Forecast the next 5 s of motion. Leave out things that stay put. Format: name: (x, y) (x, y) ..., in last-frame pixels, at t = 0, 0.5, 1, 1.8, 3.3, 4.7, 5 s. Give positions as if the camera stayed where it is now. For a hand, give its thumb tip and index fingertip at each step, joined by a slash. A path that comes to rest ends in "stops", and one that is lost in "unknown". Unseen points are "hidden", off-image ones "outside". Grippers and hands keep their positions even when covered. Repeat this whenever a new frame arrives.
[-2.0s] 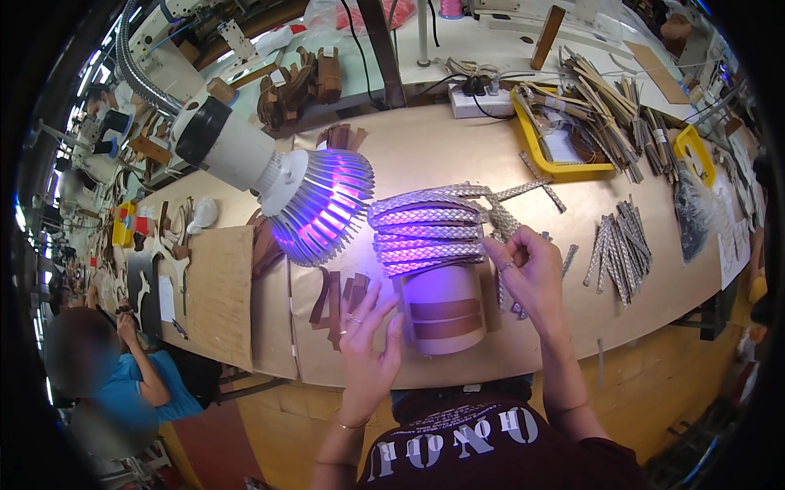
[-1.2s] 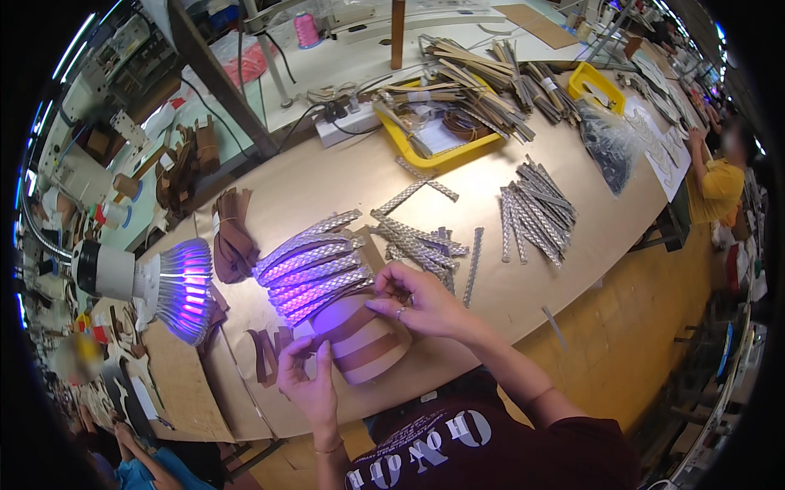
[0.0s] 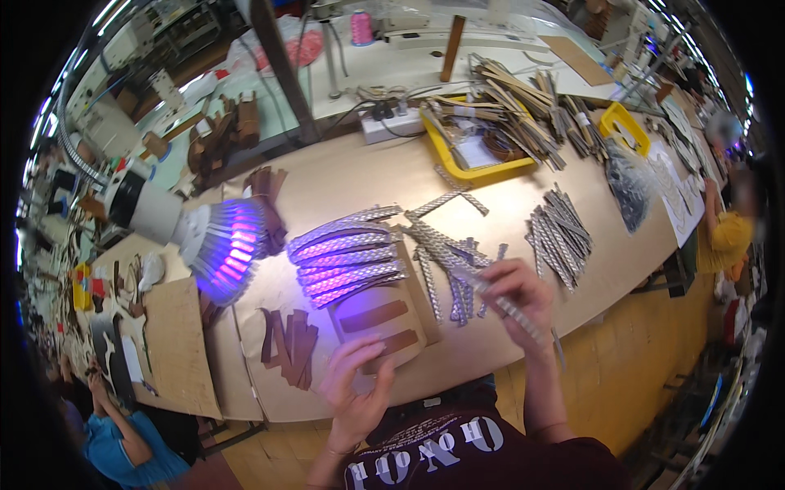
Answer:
silver braided strip: (509, 306) (398, 338) (368, 306) (394, 297) (369, 329) (375, 324) (376, 324)
brown leather strip: (374, 316) (374, 316) (374, 316) (374, 316) (371, 334) (377, 329) (378, 329)
left hand: (381, 359)/(373, 347) (343, 336)/(341, 328) (321, 333)/(328, 320) (377, 359)/(380, 342) (354, 338)/(342, 316) (350, 343)/(332, 318) (352, 350)/(338, 327)
right hand: (481, 298)/(491, 291) (399, 353)/(388, 336) (410, 280)/(401, 297) (388, 284)/(374, 288) (367, 326)/(383, 324) (363, 325)/(380, 322) (361, 323)/(378, 319)

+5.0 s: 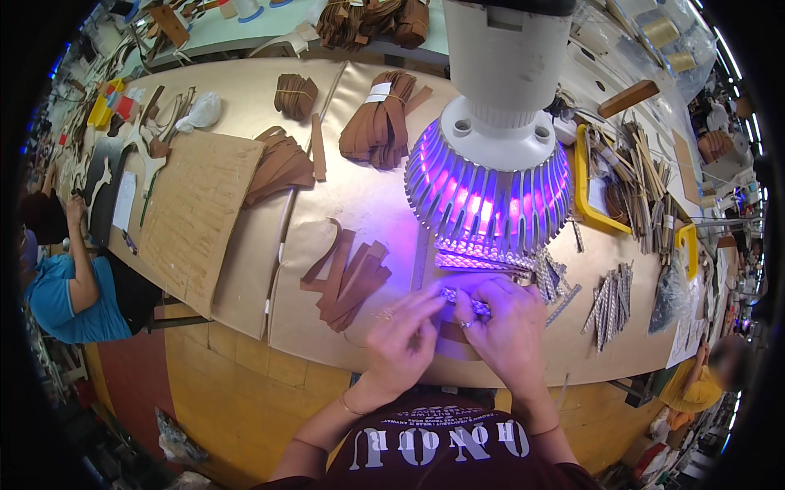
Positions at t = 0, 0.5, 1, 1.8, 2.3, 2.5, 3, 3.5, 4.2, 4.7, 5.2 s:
silver braided strip: (473, 305) (489, 308) (490, 304) (479, 302) (478, 302) (481, 303) (473, 302) (471, 305) (473, 303) (484, 259) (487, 263)
brown leather strip: (471, 310) (482, 310) (479, 306) (465, 303) (461, 301) (463, 302) (454, 303) (452, 307) (458, 302) (471, 258) hidden
left hand: (426, 317)/(434, 290) (438, 332)/(459, 307) (433, 331)/(456, 305) (431, 330)/(449, 306) (468, 349)/(472, 311) (476, 350)/(475, 310) (483, 350)/(473, 312) (481, 355)/(467, 318) (472, 355)/(463, 317) outside outside
right hand: (460, 296)/(475, 300) (496, 302)/(524, 311) (500, 299)/(523, 312) (486, 297)/(499, 308) (491, 298)/(495, 307) (503, 305)/(503, 315) (494, 302)/(497, 318) (491, 301)/(491, 314) (497, 299)/(497, 306) (525, 256)/(539, 266) (473, 343)/(484, 328)

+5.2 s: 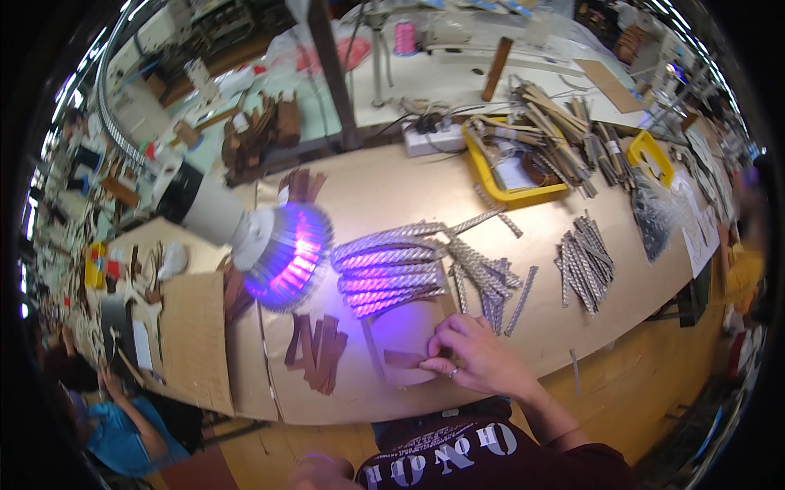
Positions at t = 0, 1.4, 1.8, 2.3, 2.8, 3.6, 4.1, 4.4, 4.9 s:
silver braided strip: (521, 300) (521, 300) (531, 292) (525, 288) (351, 309) (374, 334) (363, 339) stops
brown leather strip: (411, 361) (408, 325) (408, 325) (408, 325) (409, 323) (410, 321) (404, 326) (403, 334) (403, 335)
left hand: outside (400, 385)/(384, 361) (394, 385)/(390, 371) (404, 377)/(391, 345) (340, 343)/(323, 319) (398, 331)/(385, 318) (389, 339)/(373, 316) (386, 342)/(368, 316) (384, 344)/(368, 316)
right hand: (425, 367)/(433, 350) (525, 295)/(546, 276) (518, 299)/(549, 268) (524, 293)/(542, 249) (379, 301)/(406, 241) (431, 321)/(437, 320) (418, 332)/(426, 327) (409, 331)/(421, 325) (405, 330)/(420, 325)

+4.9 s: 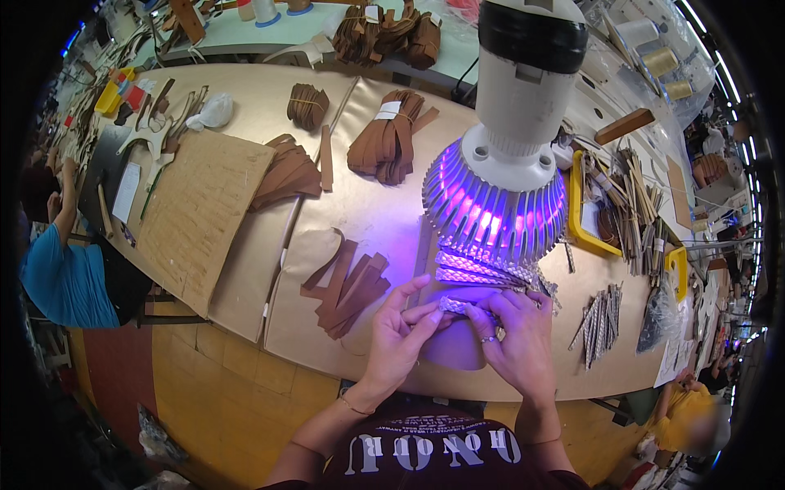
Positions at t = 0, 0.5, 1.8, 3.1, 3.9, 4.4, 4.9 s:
silver braided strip: (464, 309) (467, 310) (474, 310) (437, 300) (462, 307) (455, 306) (449, 310)
brown leather strip: (462, 314) (464, 315) (474, 314) (447, 307) (473, 313) (465, 312) (458, 315)
left hand: (434, 314)/(425, 276) (427, 310)/(420, 275) (460, 346)/(463, 316) (442, 353)/(449, 321) (461, 358)/(457, 314) stops
right hand: (471, 310)/(482, 311) (467, 309)/(480, 312) (508, 316)/(526, 323) (474, 311)/(476, 328) (503, 313)/(502, 318) (491, 313)/(487, 320) (485, 312)/(484, 318)

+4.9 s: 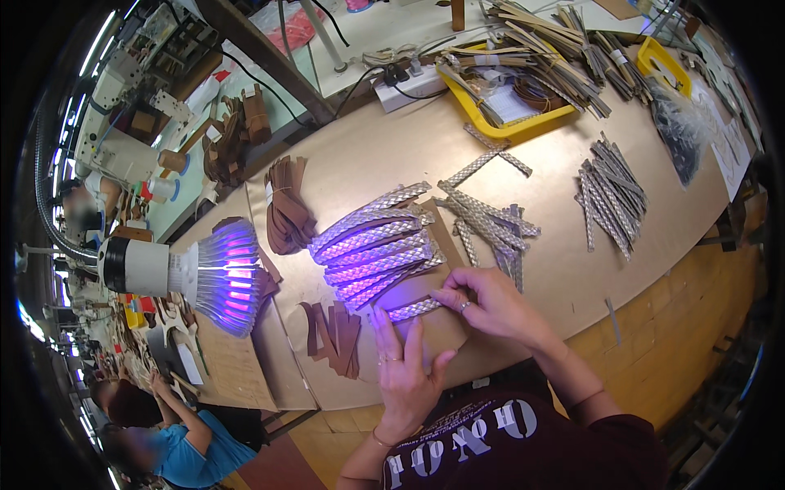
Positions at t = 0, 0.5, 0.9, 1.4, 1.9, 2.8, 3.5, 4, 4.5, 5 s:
silver braided strip: (411, 310) (402, 320) (403, 268) (392, 276) (392, 276) (392, 276) hidden hidden hidden hidden
brown leather strip: (412, 314) (401, 325) (402, 273) hidden hidden hidden hidden hidden hidden hidden
brown leather strip: hidden hidden hidden hidden (354, 364) (420, 309) (411, 306) stops
brown leather strip: hidden hidden hidden hidden hidden hidden hidden hidden (365, 345) (379, 366)
left hand: (452, 349)/(414, 318) (445, 357)/(405, 335) (380, 330)/(366, 316) (365, 327)/(356, 323) (368, 349)/(362, 348) (382, 321)/(386, 323) (370, 326)/(358, 316) (374, 327)/(368, 324) (376, 331)/(368, 321) (375, 357)/(368, 352)
right hand: (435, 296)/(451, 296) (437, 300)/(448, 295) (436, 220)/(458, 227) (433, 300)/(455, 297) (381, 359)/(378, 344) (472, 276)/(475, 277) (477, 266)/(481, 253) (423, 338)/(423, 327) (404, 359)/(402, 347) (393, 377)/(368, 346)

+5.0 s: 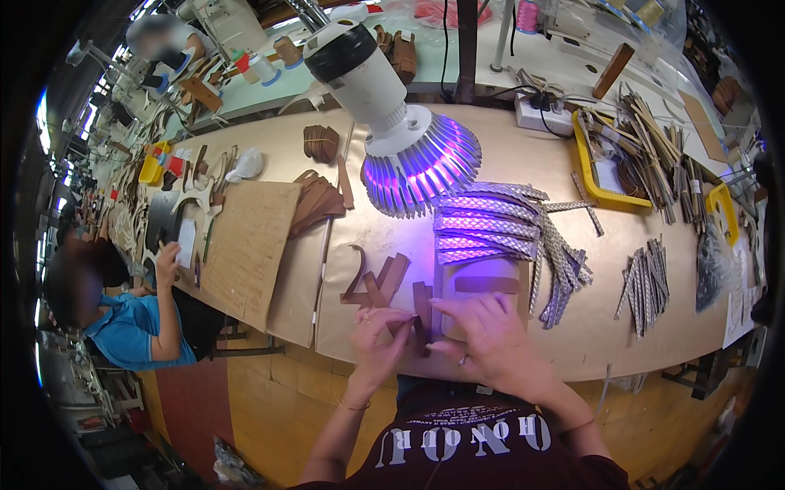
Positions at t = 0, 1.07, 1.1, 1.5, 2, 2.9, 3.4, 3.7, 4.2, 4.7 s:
brown leather strip: (415, 331) (481, 322) (482, 322) (486, 311) stops
silver braided strip: hidden hidden hidden hidden hidden (611, 290) (591, 291) (583, 298) (552, 364) (548, 343)
silver braided strip: hidden hidden hidden hidden hidden hidden (621, 272) (621, 272) (613, 300) (589, 313)
left hand: (407, 322)/(406, 314) (434, 319)/(437, 317) (436, 318)/(437, 316) (444, 308)/(442, 303) (404, 317)/(401, 308) (500, 375)/(506, 370) (568, 337)/(568, 330) (563, 336)/(562, 336) (521, 385)/(518, 388) (536, 361)/(541, 323)
right hand: (439, 343)/(438, 302) (522, 326)/(522, 331) (522, 324)/(522, 330) (510, 311)/(512, 316) (586, 295)/(595, 292) (613, 311)/(608, 297) (588, 320)/(587, 299) (587, 314)/(583, 300) (599, 294)/(585, 299) (614, 311)/(626, 276)

